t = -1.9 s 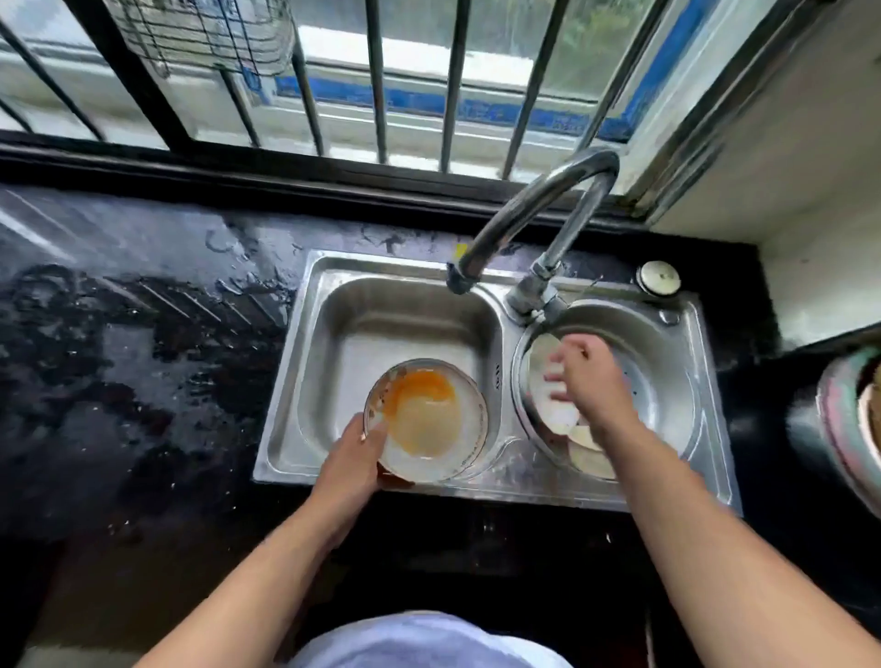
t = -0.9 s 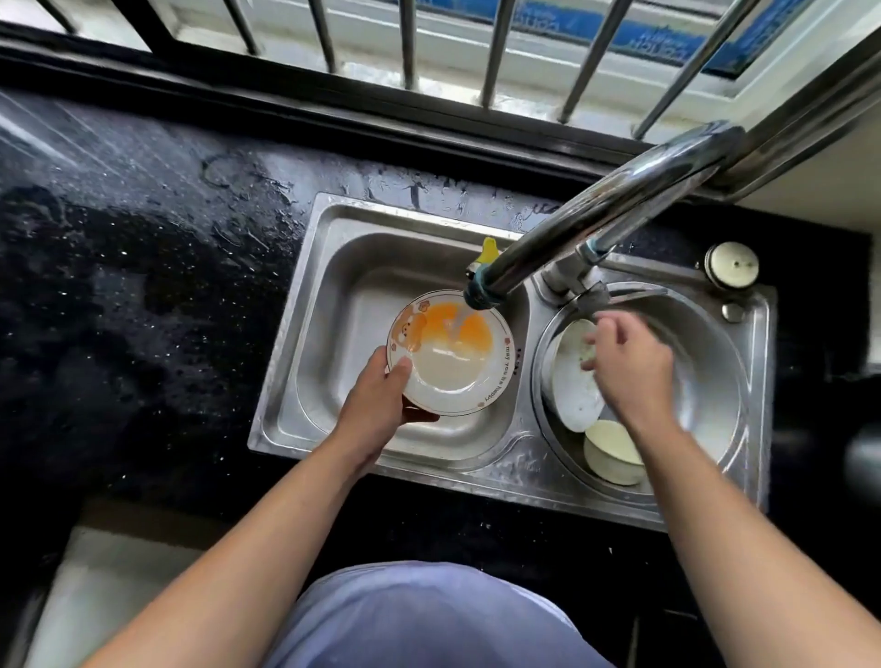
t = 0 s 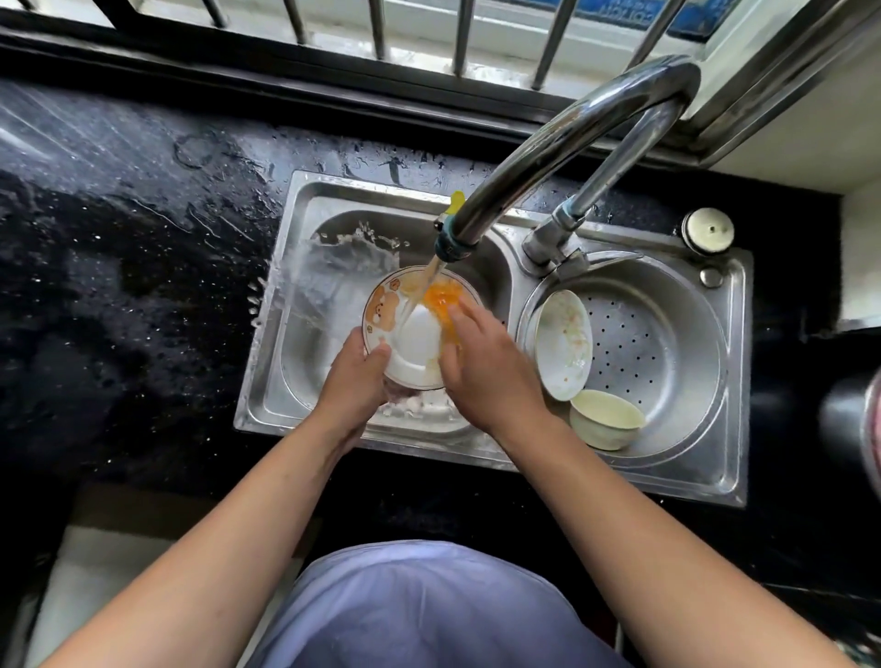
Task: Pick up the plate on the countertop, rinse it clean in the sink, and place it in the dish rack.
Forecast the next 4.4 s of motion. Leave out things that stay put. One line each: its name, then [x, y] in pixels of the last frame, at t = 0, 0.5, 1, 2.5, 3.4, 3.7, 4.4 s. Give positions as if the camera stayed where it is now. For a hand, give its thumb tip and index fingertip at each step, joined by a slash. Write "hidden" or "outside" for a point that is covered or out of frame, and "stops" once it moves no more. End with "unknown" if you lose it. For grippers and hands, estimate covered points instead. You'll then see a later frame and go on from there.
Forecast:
white plate with orange bear print: [420, 328] [418, 333] [422, 333] [422, 352] [391, 332] [395, 340] [420, 352]
left hand: [384, 346]/[392, 327] [386, 362]/[389, 341] [391, 362]/[395, 342] [390, 380]/[405, 352] [354, 338]/[380, 350] [369, 367]/[387, 392] [399, 377]/[410, 372]
right hand: [452, 345]/[452, 307] [415, 344]/[423, 329] [395, 356]/[390, 324] [414, 365]/[426, 331] [393, 347]/[390, 352] [427, 325]/[419, 326] [599, 244]/[588, 248]

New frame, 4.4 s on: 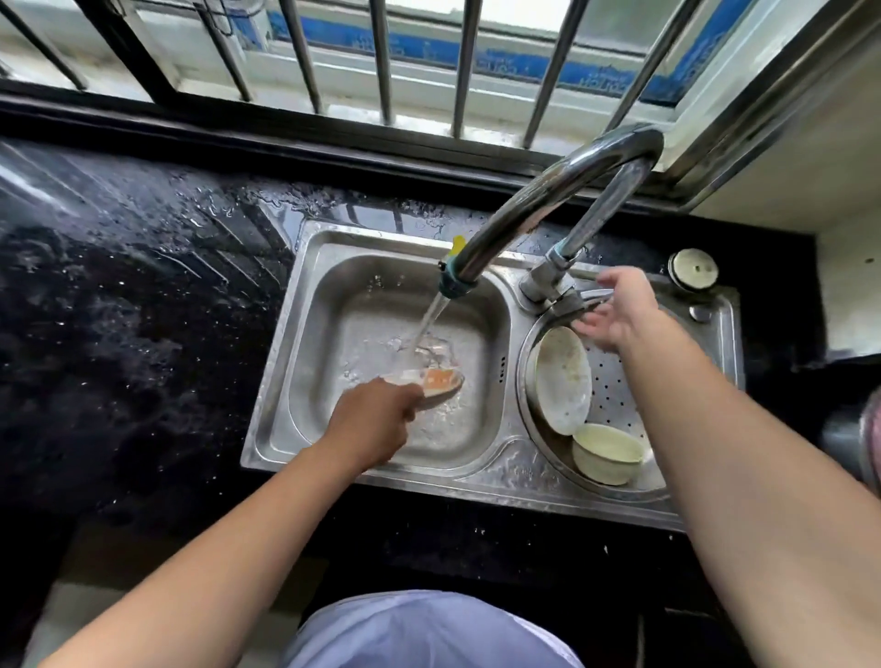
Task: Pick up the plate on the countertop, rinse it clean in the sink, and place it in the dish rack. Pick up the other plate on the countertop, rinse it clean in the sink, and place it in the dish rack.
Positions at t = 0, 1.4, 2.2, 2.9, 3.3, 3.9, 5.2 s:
white plate with orange bear print: [424, 386] [602, 320] [597, 330] [606, 330] stops
left hand: [404, 411]/[415, 406] [507, 533]/[502, 464] [505, 534]/[504, 462] [516, 518]/[520, 453] outside outside outside
right hand: [590, 281]/[580, 285] [649, 308]/[636, 302] [632, 299]/[631, 298] [646, 573]/[636, 564] outside outside outside

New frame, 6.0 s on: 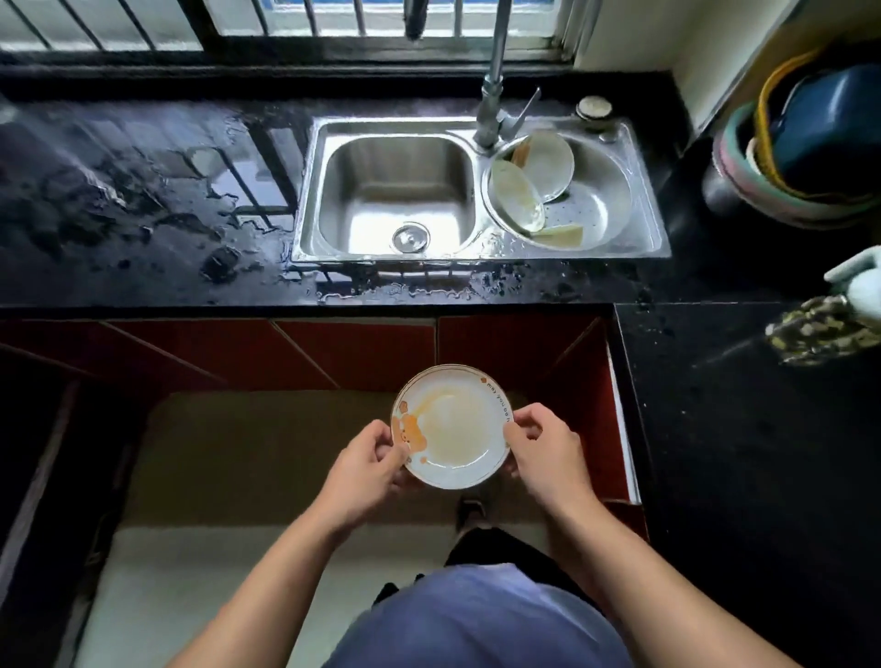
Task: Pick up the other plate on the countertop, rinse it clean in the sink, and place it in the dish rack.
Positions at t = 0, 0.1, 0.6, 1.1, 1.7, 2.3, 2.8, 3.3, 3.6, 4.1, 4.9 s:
white plate with orange bear print: [452, 427] [441, 376] [407, 192] [415, 155] [415, 168] [411, 178] [411, 180] [415, 179] [409, 189] [415, 189] [408, 137]
left hand: [404, 446]/[399, 455] [397, 394]/[394, 404] [372, 202]/[373, 185] [383, 163]/[384, 156] [388, 175]/[386, 167] [388, 183]/[382, 181] [390, 188]/[384, 185] [395, 188]/[388, 191] [387, 191]/[384, 195] [392, 191]/[391, 197] [418, 181]/[421, 165]
right hand: [510, 428]/[506, 432] [497, 375]/[494, 379] [481, 156]/[483, 156] [529, 117]/[544, 109] [446, 158]/[440, 150] [445, 168]/[439, 163] [425, 182]/[416, 185] [402, 181]/[399, 191] [496, 148]/[491, 153] [513, 131]/[514, 128] [409, 126]/[411, 108]

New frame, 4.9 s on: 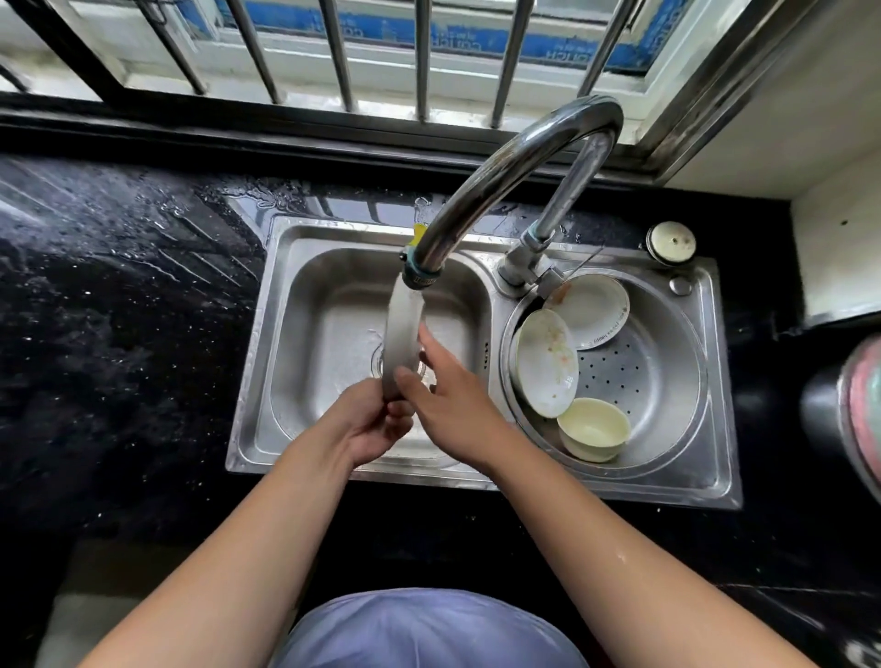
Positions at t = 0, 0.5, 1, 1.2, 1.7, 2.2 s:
white plate with orange bear print: [402, 337] [373, 312] [515, 376] [640, 366] [661, 352] [648, 334]
left hand: [412, 390]/[418, 377] [393, 359]/[410, 354] [439, 406]/[450, 409] [454, 453]/[460, 446] [461, 465]/[445, 464] [461, 464]/[446, 454]
right hand: [401, 369]/[409, 315] [361, 347]/[378, 292] [571, 354]/[566, 352] [693, 360]/[684, 345] [703, 345]/[694, 330] [683, 314]/[679, 306]

